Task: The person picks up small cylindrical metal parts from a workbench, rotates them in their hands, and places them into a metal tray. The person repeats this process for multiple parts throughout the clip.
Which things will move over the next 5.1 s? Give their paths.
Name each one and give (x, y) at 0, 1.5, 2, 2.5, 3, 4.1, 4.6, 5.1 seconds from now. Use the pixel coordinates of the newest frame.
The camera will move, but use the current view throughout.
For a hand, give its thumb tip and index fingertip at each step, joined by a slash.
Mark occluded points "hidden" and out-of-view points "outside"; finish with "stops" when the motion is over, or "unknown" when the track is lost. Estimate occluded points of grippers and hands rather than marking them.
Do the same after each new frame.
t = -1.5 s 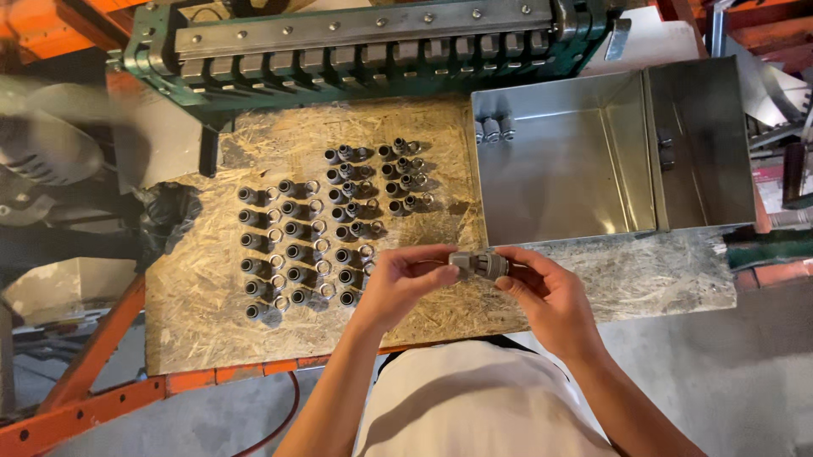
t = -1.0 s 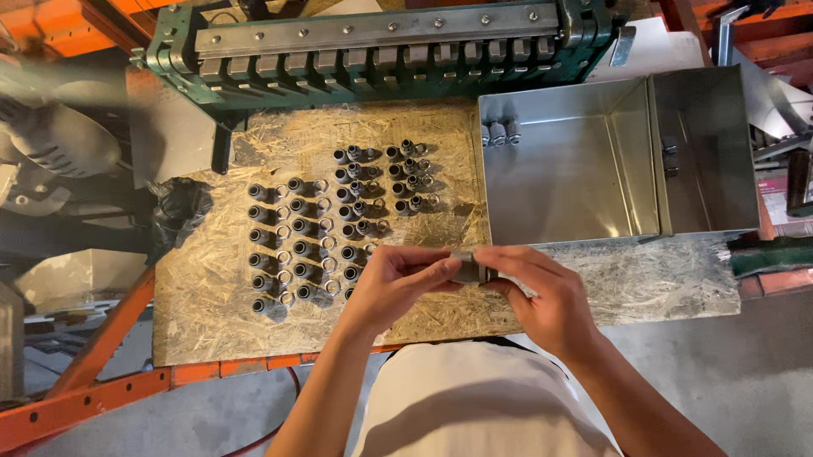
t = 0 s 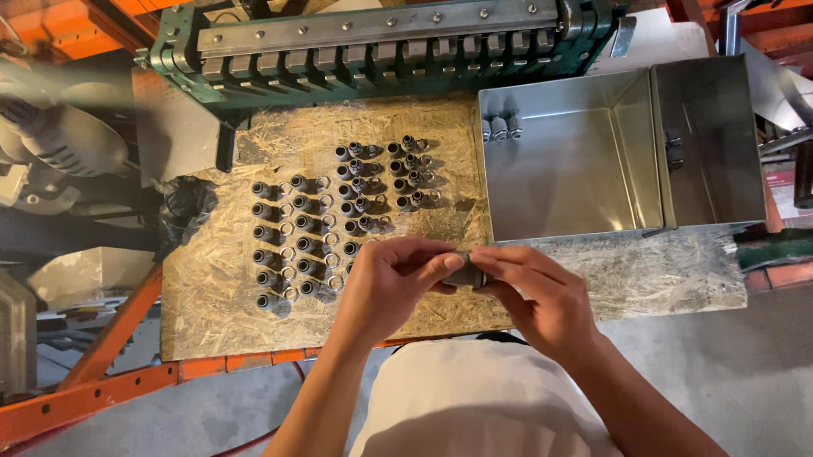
gray cylindrical fitting with cap: (467, 270) (485, 269) (478, 274) (469, 274) (475, 264) (484, 263) (494, 231) (533, 123)
left hand: (461, 262)/(457, 252) (474, 292)/(469, 250) (464, 297)/(471, 249) (467, 306)/(465, 243) (467, 290)/(469, 233) (479, 283)/(486, 257) (474, 264)/(455, 231) (414, 320)/(414, 315)
right hand: (480, 282)/(473, 258) (500, 285)/(499, 250) (492, 288)/(493, 251) (486, 290)/(487, 251) (492, 285)/(493, 246) (485, 267)/(475, 244) (490, 249)/(488, 222) (528, 130)/(536, 137)

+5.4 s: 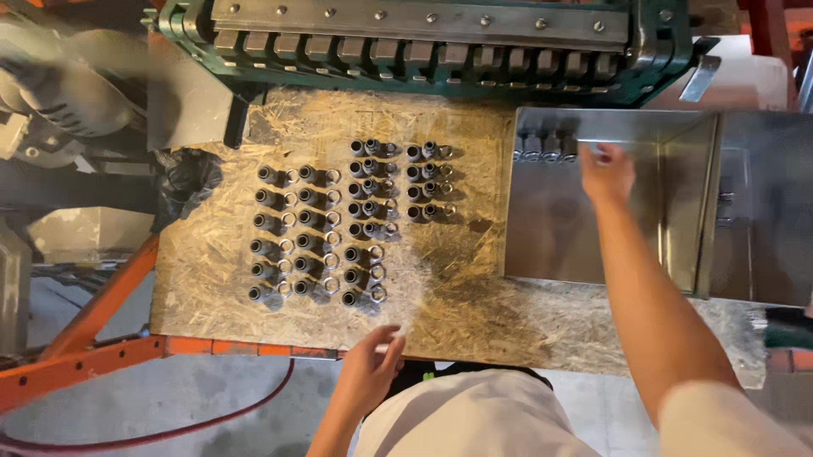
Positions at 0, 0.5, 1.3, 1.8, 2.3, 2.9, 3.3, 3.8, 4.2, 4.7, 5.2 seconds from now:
gray threaded fitting body: (431, 211) (413, 223) (381, 247) (408, 272) (420, 304) (422, 303) (419, 303) (418, 298) (421, 299) (437, 308) (461, 333)
thin metal ring nut: (448, 209) (448, 209) (441, 217) (434, 274) (432, 311) (445, 307) (441, 307) (441, 302) (444, 303) (457, 312) hidden
left hand: (402, 338)/(403, 330) (439, 220)/(429, 199) (386, 264)/(379, 233) (411, 299)/(411, 259) (425, 300)/(431, 294) (428, 332)/(434, 286) (420, 331)/(424, 282) (424, 322)/(423, 275) (430, 323)/(431, 279) (444, 339)/(443, 291) (466, 351)/(467, 325)
right hand: (579, 151)/(595, 149) (470, 250)/(471, 240) (433, 238)/(441, 223) (427, 310)/(436, 263) (441, 325)/(432, 308) (450, 295)/(440, 320) (467, 302)/(440, 313) (481, 326)/(485, 253) (487, 327)/(490, 257) (466, 330)/(465, 299) (487, 304)/(475, 361)

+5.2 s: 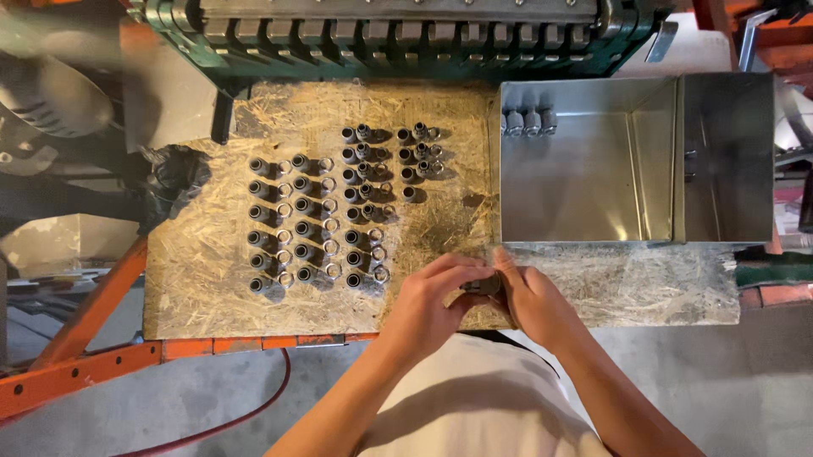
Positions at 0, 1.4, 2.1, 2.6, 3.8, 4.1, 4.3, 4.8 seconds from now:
gray threaded fitting body: (481, 283) (512, 257) (503, 241) (493, 255) (501, 260) (512, 257) (508, 258) (514, 256)
gray domed cap nut: (409, 192) (409, 189) (486, 238) (475, 255) (484, 260) (494, 256) (494, 260) (504, 257)
left hand: (489, 296)/(489, 270) (416, 197)/(398, 200) (483, 254)/(483, 222) (474, 265)/(476, 232) (484, 257)/(482, 229) (487, 277)/(490, 228) (490, 273)/(500, 235) (496, 265)/(505, 241)
right hand: (503, 254)/(494, 312) (512, 253)/(501, 256) (502, 261)/(501, 225) (489, 260)/(481, 231) (499, 266)/(503, 230) (502, 269)/(508, 231) (500, 265)/(500, 231) (496, 264)/(490, 241)

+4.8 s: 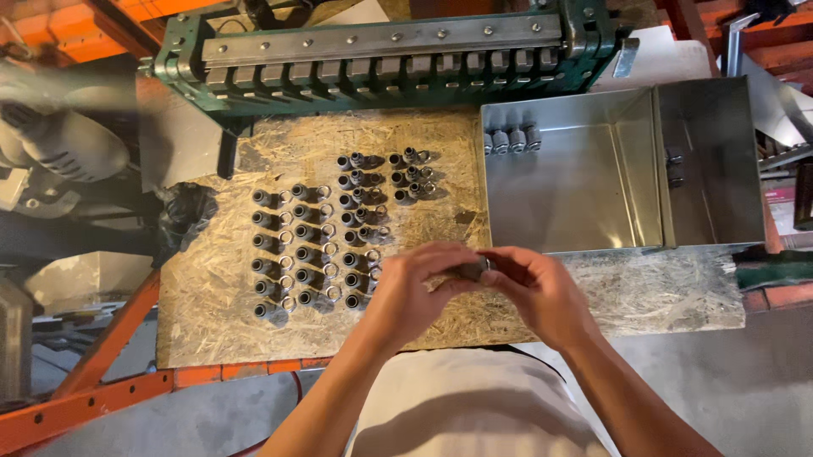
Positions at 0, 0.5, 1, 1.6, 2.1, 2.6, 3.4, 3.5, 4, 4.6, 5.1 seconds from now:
gray threaded fitting body: (481, 268) (499, 262) (499, 243) (553, 140) (550, 140) stops
gray domed cap nut: (471, 269) (491, 260) (490, 242) (551, 134) stops
gray threaded fitting body: (414, 189) (414, 189) (414, 189) (414, 189) (414, 189) (414, 189) (414, 193) (407, 202) (360, 248) (375, 230) (403, 223)
thin metal ring nut: (429, 189) (429, 189) (429, 189) (429, 189) (429, 189) (429, 189) (429, 189) (429, 189) (431, 191) (429, 211) (433, 235)
left hand: (472, 278)/(479, 254) (490, 271)/(493, 248) (479, 254)/(471, 238) (425, 296)/(424, 296) (421, 292)/(420, 294) (416, 291)/(414, 291) (425, 199)/(411, 193) (424, 210)/(413, 200) (367, 260)/(356, 244) (383, 235)/(379, 226) (394, 228)/(404, 220)
right hand: (475, 278)/(470, 256) (496, 274)/(488, 255) (493, 256)/(492, 230) (547, 137)/(553, 150) (555, 136)/(558, 142) (568, 144)/(566, 148) (465, 227)/(463, 216) (444, 218)/(442, 208) (423, 196)/(436, 194) (426, 206)/(429, 195) (427, 234)/(423, 223)

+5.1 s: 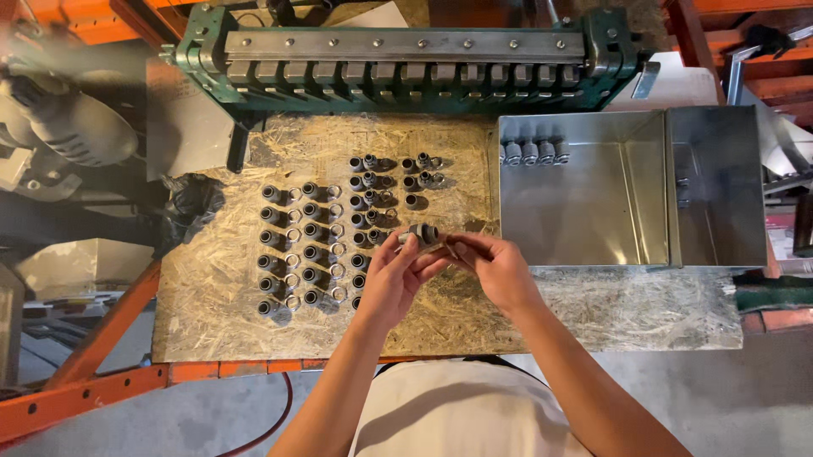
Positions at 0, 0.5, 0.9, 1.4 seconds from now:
gray threaded fitting body: (422, 235) (440, 254) (467, 275) (470, 293)
thin metal ring nut: (452, 249) (476, 256) (481, 269) (484, 286)
left hand: (412, 240)/(422, 231) (438, 255)/(439, 237) (467, 281)/(458, 254) (476, 284)/(471, 280)
right hand: (446, 247)/(442, 236) (483, 275)/(470, 248) (488, 290)/(492, 247) (487, 297)/(494, 265)

